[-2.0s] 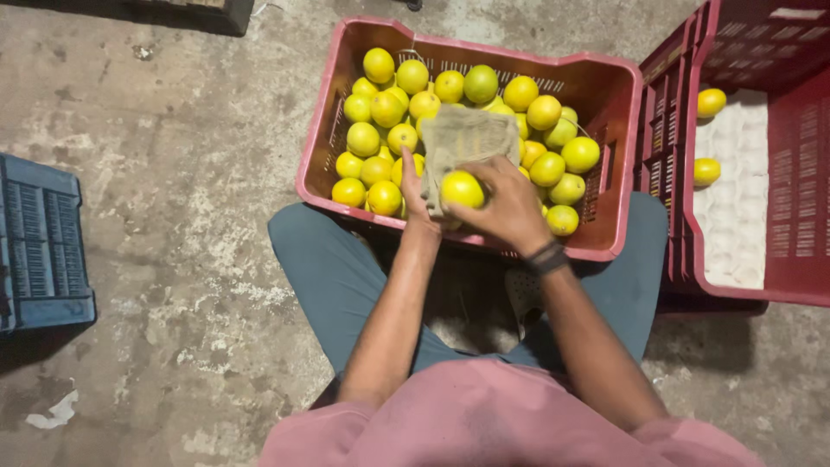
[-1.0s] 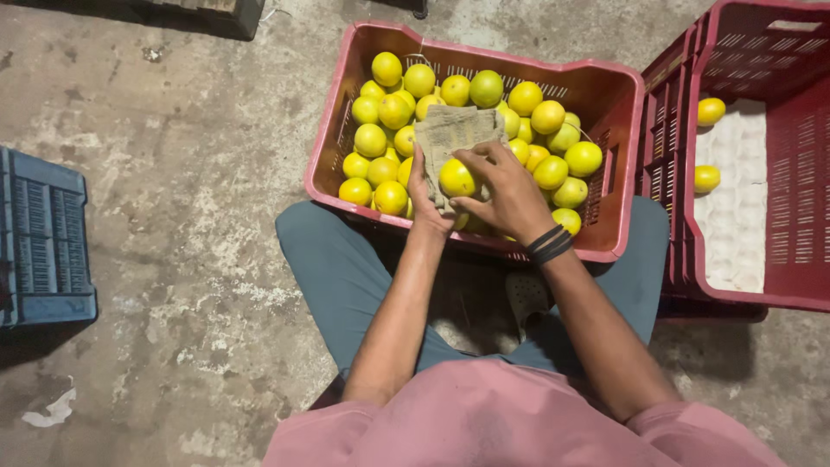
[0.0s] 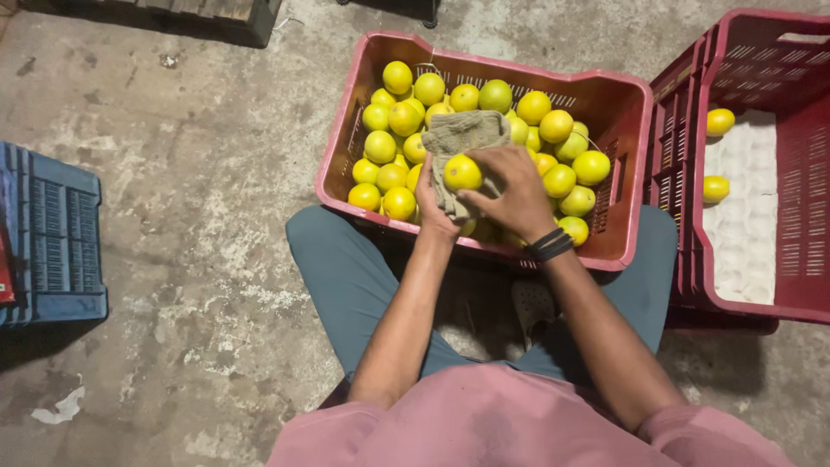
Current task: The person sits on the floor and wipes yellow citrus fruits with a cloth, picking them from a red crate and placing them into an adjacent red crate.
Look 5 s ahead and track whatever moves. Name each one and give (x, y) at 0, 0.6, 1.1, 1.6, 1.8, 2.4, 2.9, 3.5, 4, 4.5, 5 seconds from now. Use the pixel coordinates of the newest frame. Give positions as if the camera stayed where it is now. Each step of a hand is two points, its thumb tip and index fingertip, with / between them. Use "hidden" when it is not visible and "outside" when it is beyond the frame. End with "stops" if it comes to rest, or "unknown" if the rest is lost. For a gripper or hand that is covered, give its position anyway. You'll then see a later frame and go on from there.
yellow citrus fruit: (462, 174) (468, 158) (471, 208) (751, 199) hidden hidden hidden hidden hidden hidden hidden
yellow-green citrus fruit: (559, 180) (559, 180) (559, 180) (559, 180) (559, 180) (556, 181) (485, 164) (476, 150) (478, 155) (474, 164) (470, 172)
left hand: (427, 153)/(458, 141) (426, 150)/(451, 135) (423, 151)/(452, 135) (427, 147)/(451, 126) (428, 145)/(455, 127) (438, 149)/(463, 135) stops
right hand: (464, 195)/(473, 155) (470, 184)/(483, 140) (474, 219)/(488, 188) (763, 201)/(743, 204) (699, 184)/(697, 179) (549, 198)/(554, 166) (483, 189)/(483, 143) (473, 172)/(478, 136) (481, 151)/(483, 133) (477, 155)/(475, 134) (463, 181)/(470, 150)

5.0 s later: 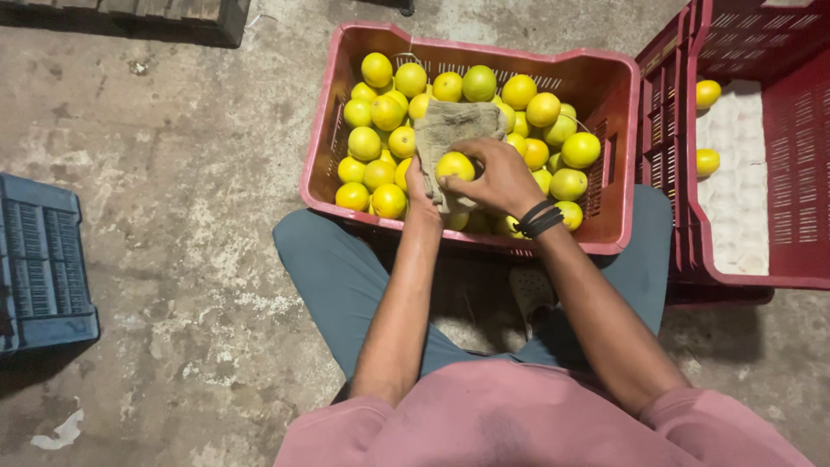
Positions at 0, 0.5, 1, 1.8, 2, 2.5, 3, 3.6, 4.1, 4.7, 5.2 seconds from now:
grey-beige cloth: (456, 140) (449, 144) (447, 153) (448, 151) (453, 146) (455, 158) (465, 156) (463, 154) (466, 156) (463, 150) (460, 144)
yellow-green citrus fruit: (454, 170) (456, 145) (459, 138) (448, 151) (450, 176) (469, 137) (788, 157) (757, 139) stops
yellow-green citrus fruit: (581, 149) (581, 149) (581, 149) (581, 149) (581, 149) (581, 149) (581, 149) (575, 139) (763, 76) (515, 170) (465, 167)
right hand: (448, 179)/(454, 148) (451, 167)/(459, 123) (454, 153)/(457, 114) (450, 173)/(455, 132) (455, 184)/(456, 146) (465, 156)/(480, 99) (762, 148)/(760, 143) (563, 161)/(585, 130) (692, 124)/(811, 63) (504, 191)/(518, 148) (459, 188)/(470, 149)

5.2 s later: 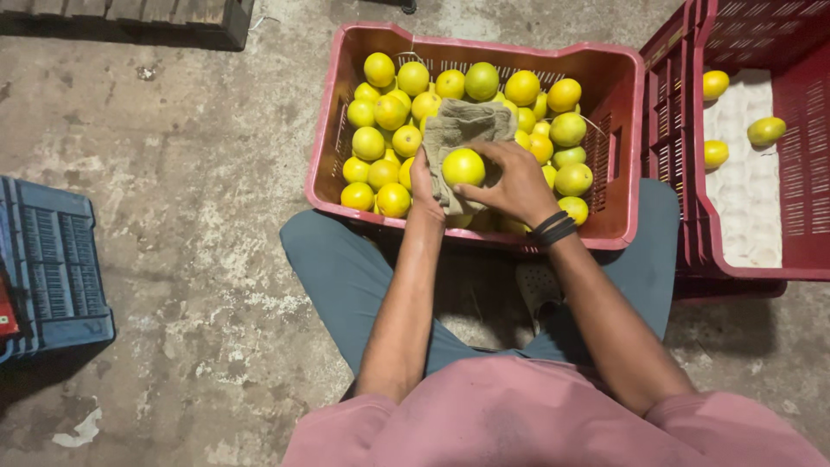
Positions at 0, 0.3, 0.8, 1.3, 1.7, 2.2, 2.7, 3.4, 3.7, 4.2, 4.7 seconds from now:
grey-beige cloth: (462, 143) (458, 145) (464, 144) (448, 151) (450, 145) (455, 145) (450, 148) (447, 149) (459, 146) (458, 154) (447, 153)
yellow-green citrus fruit: (463, 169) (470, 158) (462, 176) (456, 154) (459, 166) (456, 163) (463, 159) (451, 162) (457, 186) (454, 173) (448, 163)
left hand: (425, 138)/(453, 124) (422, 138)/(451, 125) (429, 141)/(456, 129) (424, 142)/(448, 128) (409, 143)/(439, 127) (434, 151)/(456, 141) stops
right hand: (459, 188)/(469, 149) (477, 160)/(484, 139) (460, 181)/(468, 150) (451, 169)/(463, 128) (469, 186)/(468, 135) (457, 176)/(462, 136) (457, 177)/(459, 135) (452, 188)/(447, 137) (462, 196)/(467, 162) (451, 180)/(461, 150) (450, 181)/(454, 138)

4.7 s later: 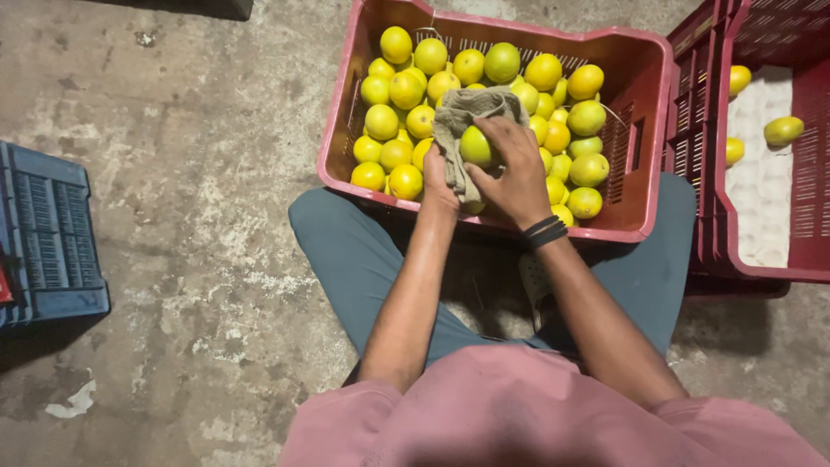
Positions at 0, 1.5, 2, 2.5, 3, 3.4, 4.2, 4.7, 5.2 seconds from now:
grey-beige cloth: (464, 137) (470, 137) (473, 137) (470, 130) (468, 147) (474, 154) (469, 135) stops
yellow citrus fruit: (524, 99) (520, 107) (565, 160) (496, 172) (493, 153) (485, 110) (484, 147) (475, 157) (478, 156)
left hand: (447, 134)/(472, 122) (419, 139)/(448, 117) (421, 140)/(453, 118) (432, 132)/(462, 113) (440, 131)/(470, 113) (450, 125)/(477, 113) (426, 130)/(467, 109) (433, 131)/(472, 117) (437, 130)/(468, 117)
right hand: (472, 166)/(481, 121) (515, 119)/(509, 93) (556, 166)/(553, 143) (485, 181)/(486, 148) (481, 158)/(480, 143) (469, 116)/(475, 104) (488, 168)/(483, 128) (485, 149)/(490, 137) (471, 170)/(485, 135)

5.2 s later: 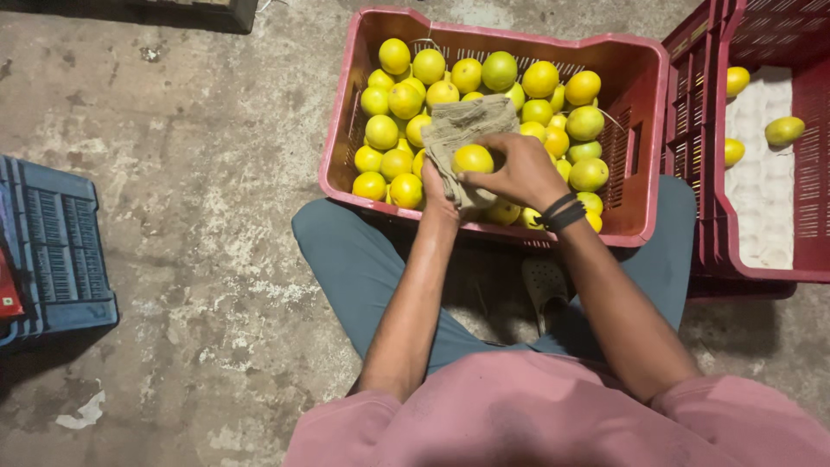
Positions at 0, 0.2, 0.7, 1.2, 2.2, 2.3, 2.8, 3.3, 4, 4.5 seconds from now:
grey-beige cloth: (464, 137) (462, 134) (461, 156) (471, 160) (457, 157) (456, 146) (457, 150) (468, 136) (464, 135) (457, 149)
yellow citrus fruit: (472, 163) (474, 162) (465, 132) (479, 140) (475, 150) (471, 158) (469, 134) (468, 180) (471, 181) (471, 153)
right hand: (465, 177)/(478, 142) (479, 156)/(493, 151) (464, 158)/(474, 110) (495, 144)/(503, 122) (470, 170)/(472, 131) (469, 178)/(467, 141) (473, 146)/(475, 120) (469, 176)/(477, 161) (479, 166)/(482, 159) (462, 171)/(471, 128)

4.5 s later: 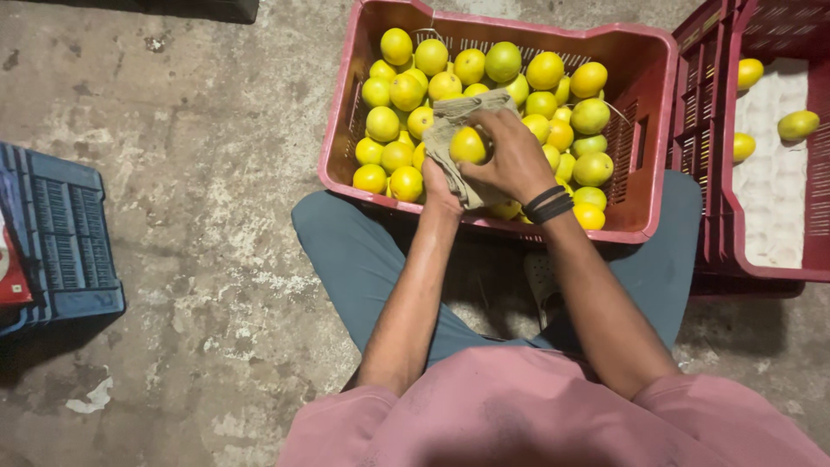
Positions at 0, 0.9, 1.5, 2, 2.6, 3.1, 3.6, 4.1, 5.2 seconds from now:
yellow citrus fruit: (469, 145) (480, 160) (483, 143) (498, 193) (771, 149) (798, 235) stops
pale yellow citrus fruit: hidden (548, 156) (548, 156) (548, 156) (548, 156) (548, 156) (548, 153) (476, 144) (481, 158)
left hand: (437, 134)/(461, 121) (436, 135)/(462, 120) (434, 133)/(459, 117) (432, 132)/(463, 114) (432, 131)/(463, 115) (415, 133)/(452, 112) (417, 134)/(450, 112) (435, 126)/(465, 110) (433, 130)/(462, 116)
right hand: (462, 163)/(471, 119) (466, 173)/(473, 142) (469, 161)/(480, 121) (500, 190)/(490, 171) (706, 127)/(696, 119) (516, 180)/(515, 164) (542, 161)/(553, 134) (486, 171)/(490, 130) (470, 167)/(481, 135)

